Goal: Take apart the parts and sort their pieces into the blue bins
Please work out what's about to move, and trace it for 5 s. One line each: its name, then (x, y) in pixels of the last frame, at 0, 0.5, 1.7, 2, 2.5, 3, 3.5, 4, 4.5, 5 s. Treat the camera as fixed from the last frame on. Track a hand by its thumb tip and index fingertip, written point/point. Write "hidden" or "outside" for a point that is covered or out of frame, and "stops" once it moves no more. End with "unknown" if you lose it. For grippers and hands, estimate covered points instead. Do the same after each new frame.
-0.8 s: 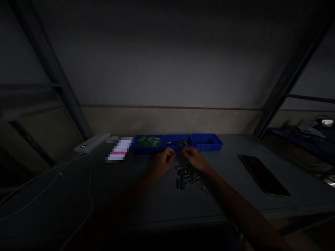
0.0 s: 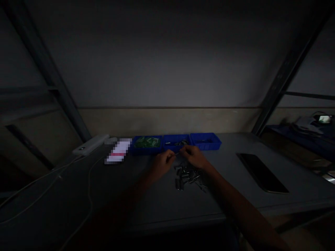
left hand: (175, 157)/(176, 158) (180, 162)/(179, 163) (176, 157)/(179, 161) (176, 156)/(178, 159) (177, 156)/(178, 160) (176, 153)/(178, 160) (174, 152)/(174, 152) (175, 153)/(175, 153) stops
right hand: (182, 149)/(183, 153) (190, 143)/(189, 144) (183, 155)/(181, 158) (180, 154)/(180, 158) (180, 154)/(180, 157) (180, 156)/(179, 156) (191, 144)/(194, 142) (186, 146)/(187, 145) (183, 148)/(185, 155) (182, 150)/(184, 157)

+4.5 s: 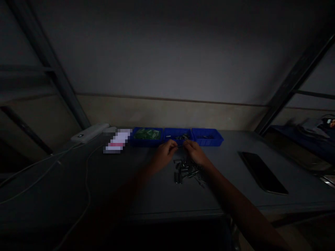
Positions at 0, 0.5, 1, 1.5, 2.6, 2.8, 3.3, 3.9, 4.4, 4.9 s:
left hand: (177, 148)/(177, 147) (177, 149)/(180, 149) (177, 150)/(181, 152) (182, 157)/(185, 158) (175, 148)/(175, 152) (174, 145)/(175, 150) (175, 145)/(174, 152) (176, 149)/(176, 151) (176, 145)/(174, 154) (176, 146)/(175, 149)
right hand: (183, 143)/(185, 149) (183, 145)/(184, 151) (181, 146)/(184, 152) (203, 132)/(201, 139) (179, 148)/(180, 154) (180, 147)/(181, 153) (179, 147)/(179, 153) (180, 147)/(181, 153) (180, 148)/(179, 151) (181, 143)/(183, 151)

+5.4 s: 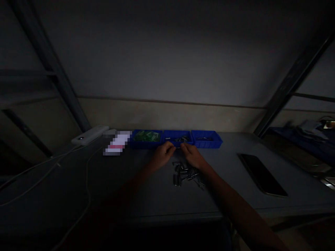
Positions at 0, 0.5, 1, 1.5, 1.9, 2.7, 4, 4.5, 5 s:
left hand: (175, 147)/(174, 152) (175, 146)/(174, 154) (179, 154)/(180, 154) (184, 155)/(185, 155) (176, 157)/(177, 157) (175, 152)/(177, 154) (172, 148)/(174, 151) (174, 147)/(175, 152) (173, 147)/(173, 155)
right hand: (181, 145)/(182, 152) (180, 145)/(182, 152) (202, 135)/(203, 137) (192, 140)/(192, 143) (184, 146)/(184, 150) (180, 149)/(181, 155) stops

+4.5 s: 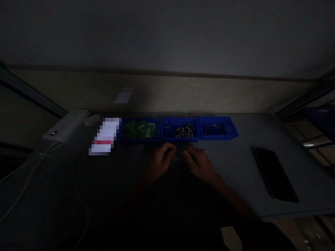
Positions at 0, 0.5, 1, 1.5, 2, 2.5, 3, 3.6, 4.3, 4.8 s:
thin metal pin: hidden hidden hidden hidden hidden hidden hidden (184, 148) (187, 148) (207, 139)
left hand: (175, 149)/(176, 153) (175, 149)/(175, 158) (176, 153)/(177, 154) (176, 152)/(176, 159) (178, 157)/(179, 159) (186, 162)/(186, 163) (196, 155)/(194, 156) (182, 144)/(183, 146) (185, 148)/(186, 145) (180, 145)/(183, 145)
right hand: (183, 153)/(185, 161) (184, 153)/(185, 158) (185, 153)/(188, 162) (184, 154)/(186, 158) (189, 151)/(192, 159) (232, 132)/(233, 137) (202, 138)/(201, 138) (187, 150)/(186, 147) (187, 151)/(190, 158) (212, 136)/(212, 148)

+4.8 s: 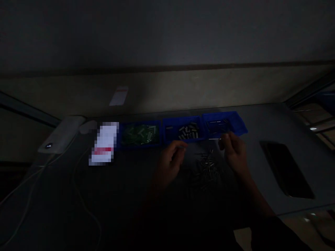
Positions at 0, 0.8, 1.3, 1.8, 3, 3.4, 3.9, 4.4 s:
thin metal pin: hidden (197, 154) (196, 152) (194, 150) (195, 152) (193, 151) (192, 149) (197, 152)
left hand: (185, 149)/(189, 148) (195, 157)/(195, 157) (192, 155)/(193, 157) (188, 153)/(189, 154) (190, 153)/(190, 152) (187, 150)/(187, 154) (186, 150)/(187, 150) (192, 153)/(193, 152)
right hand: (220, 137)/(221, 149) (198, 150)/(203, 159) (201, 149)/(205, 159) (200, 151)/(199, 152) (199, 154)/(199, 155) (199, 154)/(198, 153) (199, 152)/(197, 148) (199, 152)/(199, 158)

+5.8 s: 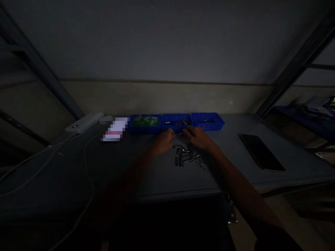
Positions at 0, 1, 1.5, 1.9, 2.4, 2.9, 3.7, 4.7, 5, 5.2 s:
left hand: (174, 136)/(176, 138) (180, 132)/(182, 134) (180, 132)/(180, 133) (185, 141)/(188, 140) (181, 138)/(184, 139) (181, 130)/(182, 132) (181, 129)/(181, 129) (185, 139)/(186, 139) (190, 140)/(192, 138) (185, 140)/(186, 140)
right hand: (184, 131)/(184, 135) (183, 129)/(185, 136) (184, 128)/(186, 135) (206, 119)/(205, 123) (196, 122)/(196, 126) (186, 129)/(188, 134) (186, 126)/(188, 134) (203, 119)/(203, 122) (201, 120)/(206, 116) (193, 125)/(193, 126)

